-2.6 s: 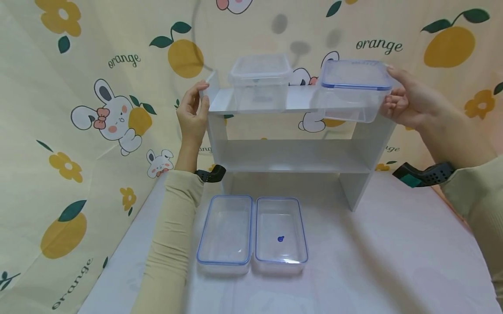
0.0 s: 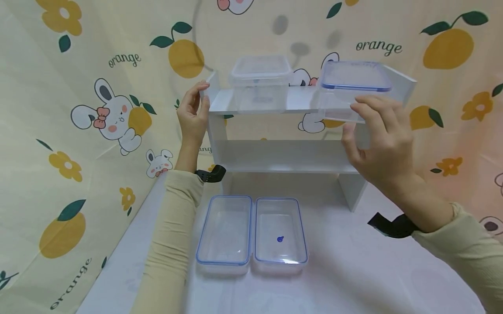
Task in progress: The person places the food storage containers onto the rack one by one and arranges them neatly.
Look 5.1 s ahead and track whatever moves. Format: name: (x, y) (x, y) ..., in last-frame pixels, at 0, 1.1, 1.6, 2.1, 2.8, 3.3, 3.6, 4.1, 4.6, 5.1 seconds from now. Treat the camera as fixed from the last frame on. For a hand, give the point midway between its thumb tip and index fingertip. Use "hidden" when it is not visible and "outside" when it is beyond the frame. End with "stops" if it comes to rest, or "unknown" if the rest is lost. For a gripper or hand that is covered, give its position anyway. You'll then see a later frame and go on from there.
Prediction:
right hand: (354, 114) (343, 110) (348, 106) (348, 104) (349, 121) (344, 140) (340, 151) (335, 169) (329, 182) (324, 198)

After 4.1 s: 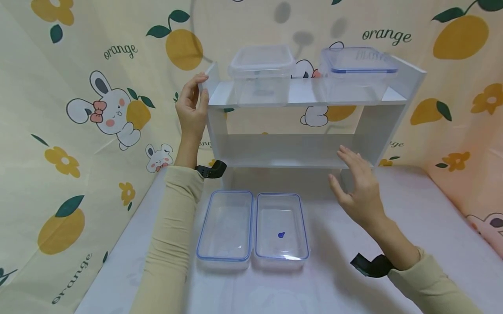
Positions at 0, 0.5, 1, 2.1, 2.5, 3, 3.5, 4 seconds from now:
right hand: (338, 164) (331, 178) (326, 194) (315, 215) (311, 223) (307, 232) stops

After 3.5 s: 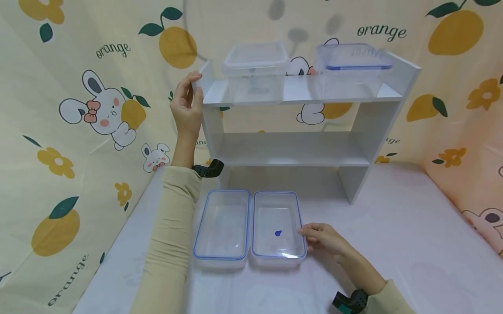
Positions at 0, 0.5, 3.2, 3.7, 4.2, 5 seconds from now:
clear container with blue vent on lid: (278, 229) (279, 229) (292, 200) (292, 194) (291, 188) (288, 180)
right hand: (302, 232) (303, 232) (324, 204) unknown

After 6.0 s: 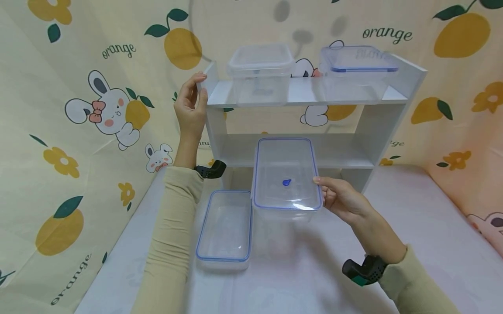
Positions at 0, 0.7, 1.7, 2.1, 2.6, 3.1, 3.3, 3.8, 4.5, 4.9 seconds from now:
clear container with blue vent on lid: (286, 178) (279, 170) (274, 163) (272, 158) (270, 153) stops
right hand: (316, 178) (309, 170) (305, 160) (302, 155) (300, 150) (300, 149) (301, 150) (304, 165) (306, 174) (298, 173)

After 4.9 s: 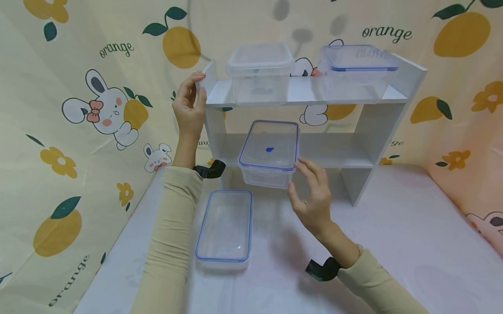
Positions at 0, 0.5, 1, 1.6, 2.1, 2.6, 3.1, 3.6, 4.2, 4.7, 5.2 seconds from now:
clear container with blue vent on lid: (270, 152) (269, 152) (267, 150) (259, 145) (253, 142) (249, 141) stops
right hand: (297, 173) (284, 178) (285, 175) (277, 168) (271, 164) (266, 163) (267, 166) (265, 166) (268, 177) (269, 196) (265, 217)

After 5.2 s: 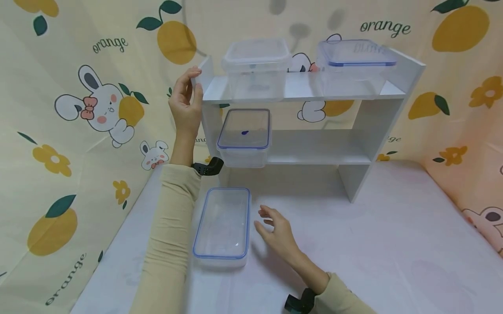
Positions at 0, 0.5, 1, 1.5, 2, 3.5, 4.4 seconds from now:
shallow clear container with plain blue-rimmed lid: (223, 227) (223, 227) (224, 227) (225, 227) (230, 226) (257, 229) (273, 225)
right hand: (262, 214) (253, 228) (250, 234) (249, 237) (255, 235) (284, 235) (303, 232)

